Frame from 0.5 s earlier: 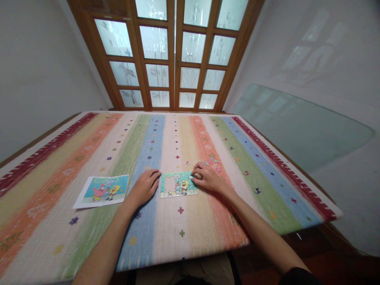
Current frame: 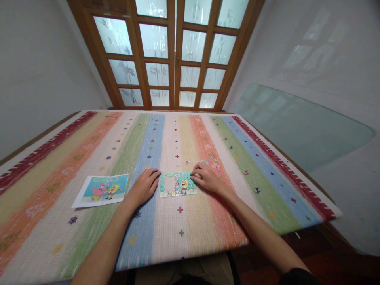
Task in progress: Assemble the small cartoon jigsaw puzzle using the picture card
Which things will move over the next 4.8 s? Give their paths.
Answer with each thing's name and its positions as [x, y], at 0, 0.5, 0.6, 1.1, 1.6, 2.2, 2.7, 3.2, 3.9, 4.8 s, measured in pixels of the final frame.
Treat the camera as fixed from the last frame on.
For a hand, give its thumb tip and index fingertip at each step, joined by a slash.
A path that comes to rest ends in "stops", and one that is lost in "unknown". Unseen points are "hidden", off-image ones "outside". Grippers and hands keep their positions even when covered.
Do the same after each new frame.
left hand: [158, 179]/[162, 174] [158, 179]/[163, 175] [158, 179]/[163, 175] [158, 179]/[162, 175] [158, 179]/[162, 175] [158, 179]/[162, 174] [158, 179]/[162, 175] [158, 179]/[162, 174] [176, 187]/[181, 182] [187, 193]/[193, 187]

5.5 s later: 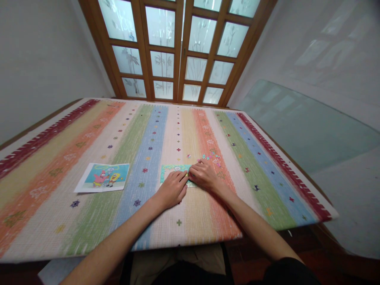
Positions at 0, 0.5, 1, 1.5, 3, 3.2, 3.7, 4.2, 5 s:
turquoise puzzle piece: [188, 173] [188, 172] [188, 170] hidden [190, 166] [191, 166] [190, 168] stops
right hand: [190, 172]/[192, 176] [189, 170]/[191, 173] [189, 170]/[191, 173] [189, 171]/[190, 174] [192, 171]/[189, 168] [192, 171]/[189, 168] [193, 170]/[192, 172] [194, 170]/[194, 175] [193, 171]/[193, 175]

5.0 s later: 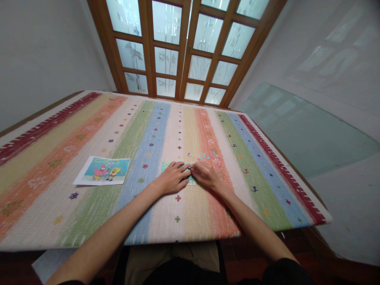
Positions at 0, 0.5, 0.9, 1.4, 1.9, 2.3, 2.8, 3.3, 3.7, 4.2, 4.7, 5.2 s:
left hand: [188, 181]/[190, 177] [188, 181]/[191, 177] [187, 180]/[192, 168] [187, 180]/[190, 165] [183, 166]/[191, 157] [166, 158]/[171, 157] [159, 163]/[163, 163] [160, 165]/[162, 163] stops

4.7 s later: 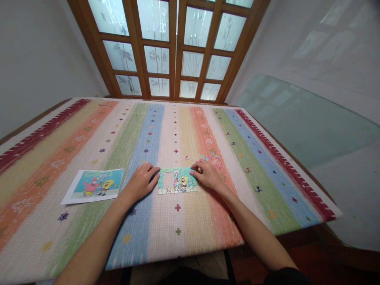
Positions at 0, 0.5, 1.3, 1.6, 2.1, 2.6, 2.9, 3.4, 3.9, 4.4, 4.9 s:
right hand: [191, 172]/[192, 171] [191, 172]/[190, 173] [191, 171]/[189, 172] [188, 173]/[189, 172] [189, 172]/[190, 174] [189, 172]/[189, 174] [195, 167]/[192, 170] [219, 160]/[217, 161] [228, 162]/[223, 162] [221, 164]/[219, 165] [220, 168]/[220, 170]

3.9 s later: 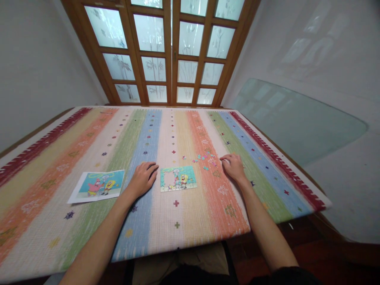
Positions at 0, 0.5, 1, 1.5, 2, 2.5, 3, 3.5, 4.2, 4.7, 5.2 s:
pink puzzle piece: [214, 165] [214, 165] [214, 165] [214, 165] [215, 166] [214, 165] [210, 167] [181, 177] [174, 181] stops
right hand: [224, 160]/[219, 161] [216, 162]/[215, 164] [216, 166]/[216, 168] [215, 166]/[212, 166] [215, 166]/[214, 167] [214, 166]/[212, 164] [211, 167]/[213, 168] [180, 177]/[182, 177] [174, 181]/[173, 182] stops

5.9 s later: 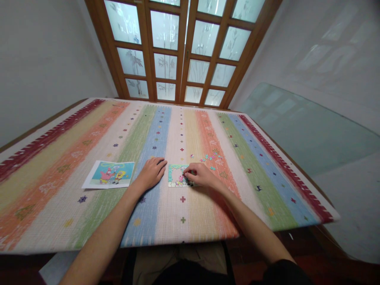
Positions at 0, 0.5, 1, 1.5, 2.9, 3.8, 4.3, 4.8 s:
pink and white puzzle piece: [192, 156] [192, 156] [192, 156] [192, 156] [187, 157] [187, 158] [186, 159] [180, 173]
left hand: [165, 168]/[168, 164] [165, 167]/[168, 164] [164, 167]/[167, 163] [164, 167]/[167, 164] [164, 168]/[167, 164] [165, 168]/[169, 165] [166, 168]/[171, 165] [172, 173]/[177, 172]
right hand: [186, 175]/[183, 177] [186, 183]/[183, 183] [189, 187]/[182, 182] [188, 187]/[180, 183] [189, 159]/[188, 158] [189, 159]/[189, 159] [187, 160]/[188, 160] [182, 177]/[181, 175]

